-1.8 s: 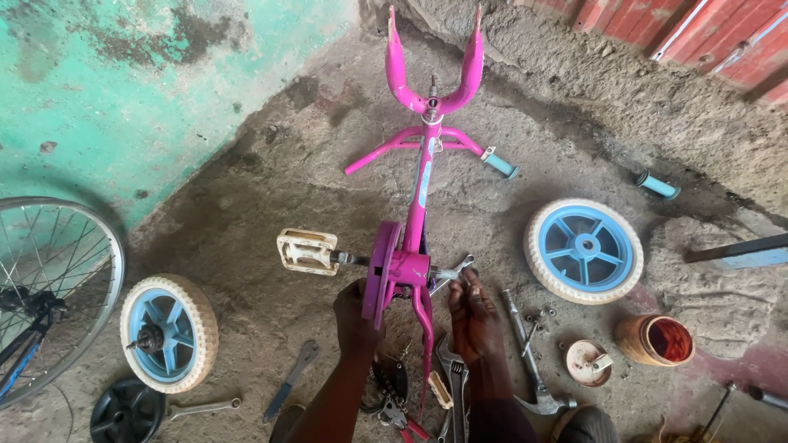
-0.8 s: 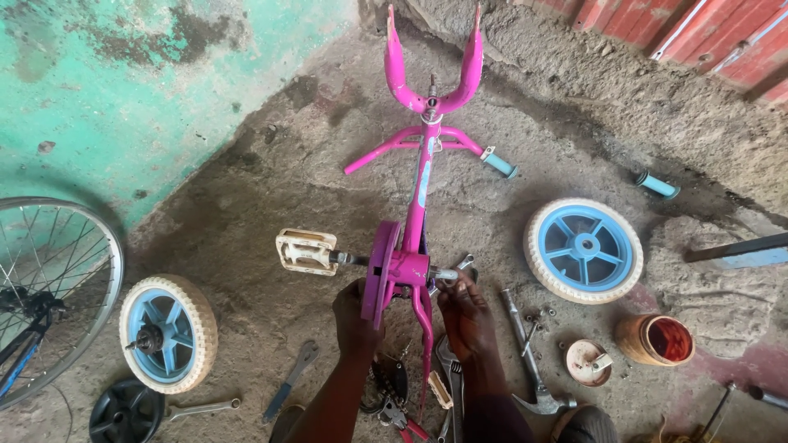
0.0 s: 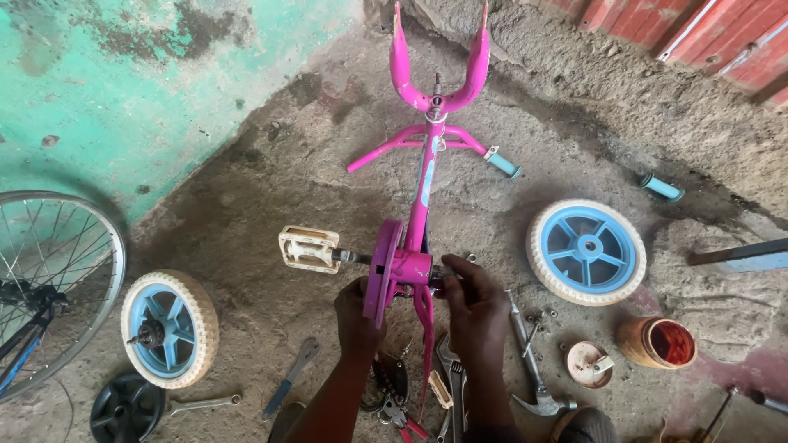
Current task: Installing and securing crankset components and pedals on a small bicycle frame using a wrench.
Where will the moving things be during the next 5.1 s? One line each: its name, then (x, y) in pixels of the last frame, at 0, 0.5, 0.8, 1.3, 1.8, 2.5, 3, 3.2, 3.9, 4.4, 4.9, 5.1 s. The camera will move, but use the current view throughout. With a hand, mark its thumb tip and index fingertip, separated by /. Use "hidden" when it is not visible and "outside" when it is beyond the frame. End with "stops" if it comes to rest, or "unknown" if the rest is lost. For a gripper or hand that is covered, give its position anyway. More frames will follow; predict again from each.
small metal locknut: (443, 276) (438, 271) (435, 269) (435, 269) (433, 271) (434, 270) (432, 271) (433, 270) (433, 269) (423, 274) stops
left hand: (379, 291)/(383, 301) (372, 282)/(381, 300) (376, 289)/(373, 304) (377, 292)/(372, 305) (377, 295)/(370, 307) (375, 295)/(367, 306) (376, 293)/(370, 306) (374, 290)/(376, 306) (374, 283)/(382, 306) (374, 282)/(383, 304) (374, 281)/(379, 306) (373, 281)/(378, 310)
right hand: (449, 283)/(448, 262) (442, 278)/(448, 257) (441, 277)/(438, 266) (436, 282)/(437, 268) (426, 287)/(432, 266) (435, 283)/(436, 268) (430, 286)/(436, 268) (428, 287)/(433, 272) (435, 272)/(436, 269) (448, 275)/(447, 265) (473, 272)/(437, 269) (459, 269)/(441, 274)

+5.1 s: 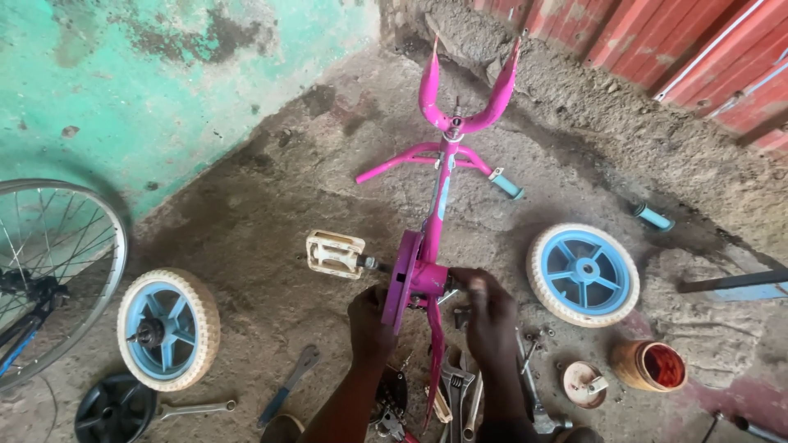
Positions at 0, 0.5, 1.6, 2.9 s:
right hand: (485, 280)/(463, 284) (484, 281)/(463, 288) (502, 281)/(463, 283) (498, 283)/(466, 289)

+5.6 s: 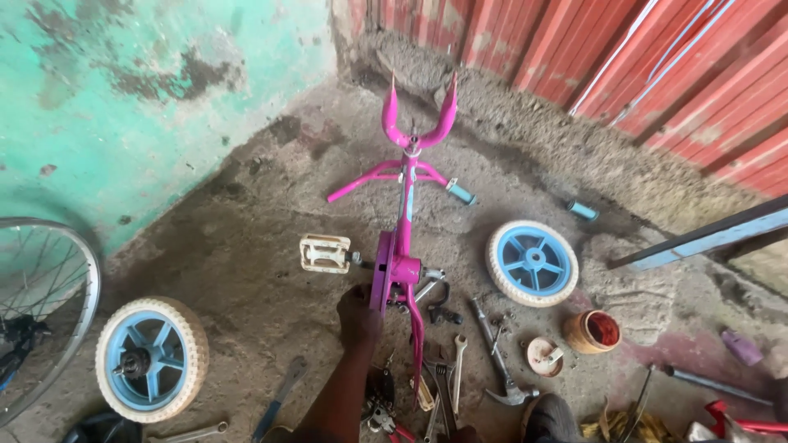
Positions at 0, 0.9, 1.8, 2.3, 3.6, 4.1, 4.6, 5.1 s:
crank with white pedal: (325, 253) (340, 230) (345, 230) (338, 238) (331, 306) (338, 297) (337, 304) (340, 296)
large adjustable wrench: (445, 394) (492, 330) (475, 341) (467, 341) (462, 341) (458, 340) (457, 340) (450, 355)
left hand: (370, 288)/(378, 303) (359, 221)/(329, 215) (358, 221)/(373, 241) (365, 230)/(368, 242) (362, 295)/(361, 271) (358, 297)/(366, 303) (363, 296)/(367, 305) (367, 291)/(367, 314)
right hand: outside/(460, 441) (493, 362)/(482, 363) (488, 356)/(467, 367) (473, 352)/(451, 372) (468, 361)/(456, 381) (460, 360)/(452, 383) (457, 359)/(457, 391) (451, 424)/(446, 400)

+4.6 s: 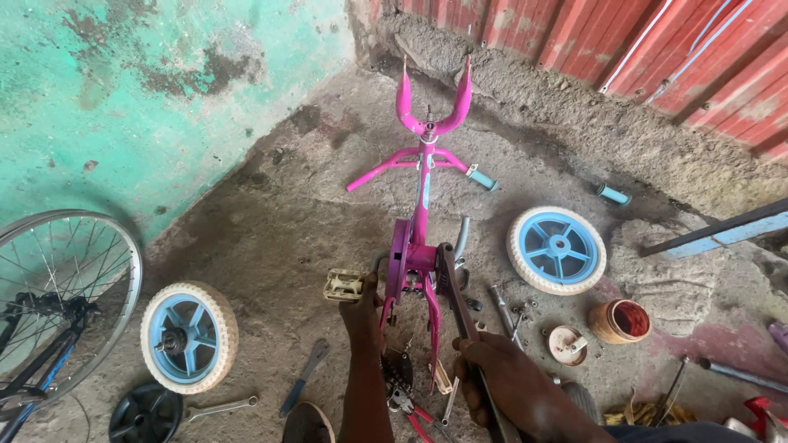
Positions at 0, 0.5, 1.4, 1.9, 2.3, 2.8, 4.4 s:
crank with white pedal: (346, 285) (349, 277) (353, 222) (359, 216) stops
large adjustable wrench: (467, 325) (459, 339) (475, 370) stops
left hand: (372, 277)/(376, 286) (377, 273)/(376, 295) (376, 224)/(385, 240) (386, 218)/(396, 223) (386, 213)/(394, 217) (387, 214)/(392, 215) (390, 220)/(392, 214)
right hand: (466, 345)/(465, 377) (459, 407)/(455, 384) (487, 399)/(484, 400) (456, 264)/(449, 250) (446, 261)/(442, 263) (445, 259)/(442, 258) (455, 263)/(446, 259)

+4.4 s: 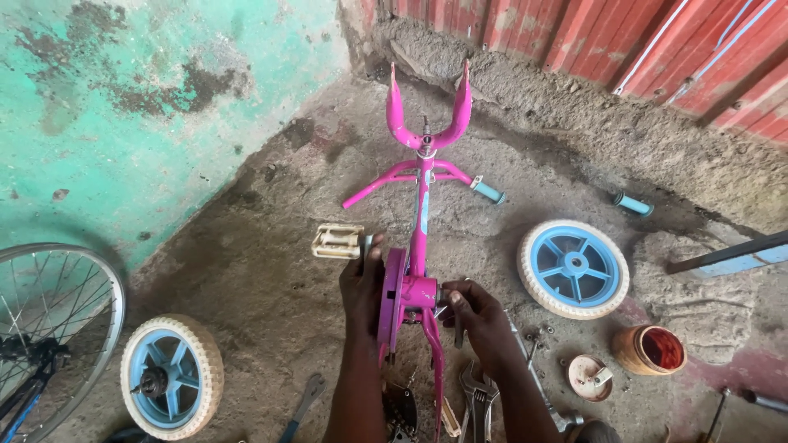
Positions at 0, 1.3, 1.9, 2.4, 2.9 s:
crank with white pedal: (339, 241) (316, 302) stops
large adjustable wrench: (480, 410) (478, 381) (483, 384) (472, 375) (468, 374)
left hand: (376, 250)/(381, 242) (347, 298)/(359, 301) (340, 305)/(369, 301) stops
right hand: (450, 297)/(441, 292) (472, 410)/(466, 427) (496, 410)/(468, 430) (482, 404)/(451, 430) (472, 401)/(442, 431)

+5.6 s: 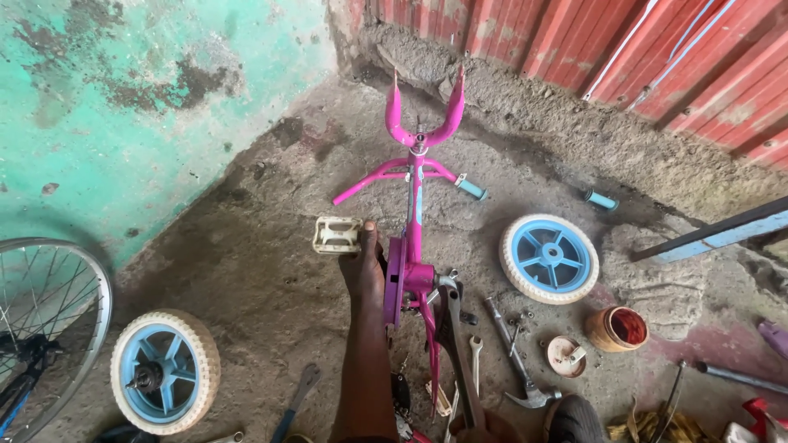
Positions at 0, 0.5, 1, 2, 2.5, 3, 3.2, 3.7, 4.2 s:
pink child's bicycle frame: (414, 234) (414, 234) (414, 234) (414, 234) (414, 234) (414, 234) (414, 234) (420, 228) (388, 227)
crank with white pedal: (339, 235) (328, 260) (328, 268) (332, 309) (337, 247) (332, 315) (340, 278) (296, 224) (296, 224)
large adjustable wrench: hidden (466, 352) (456, 350) (507, 372) hidden hidden hidden hidden hidden
bicycle chain: (399, 390) (399, 390) (399, 390) (399, 390) (399, 390) (399, 390) (399, 390) (399, 390) (368, 369)
left hand: (369, 227)/(368, 233) (363, 255)/(367, 270) (364, 256)/(361, 269) (371, 313)/(378, 280) (356, 252)/(356, 255) (337, 310)/(348, 297) (350, 268)/(364, 274) (381, 283)/(393, 314) (307, 268)/(322, 292)

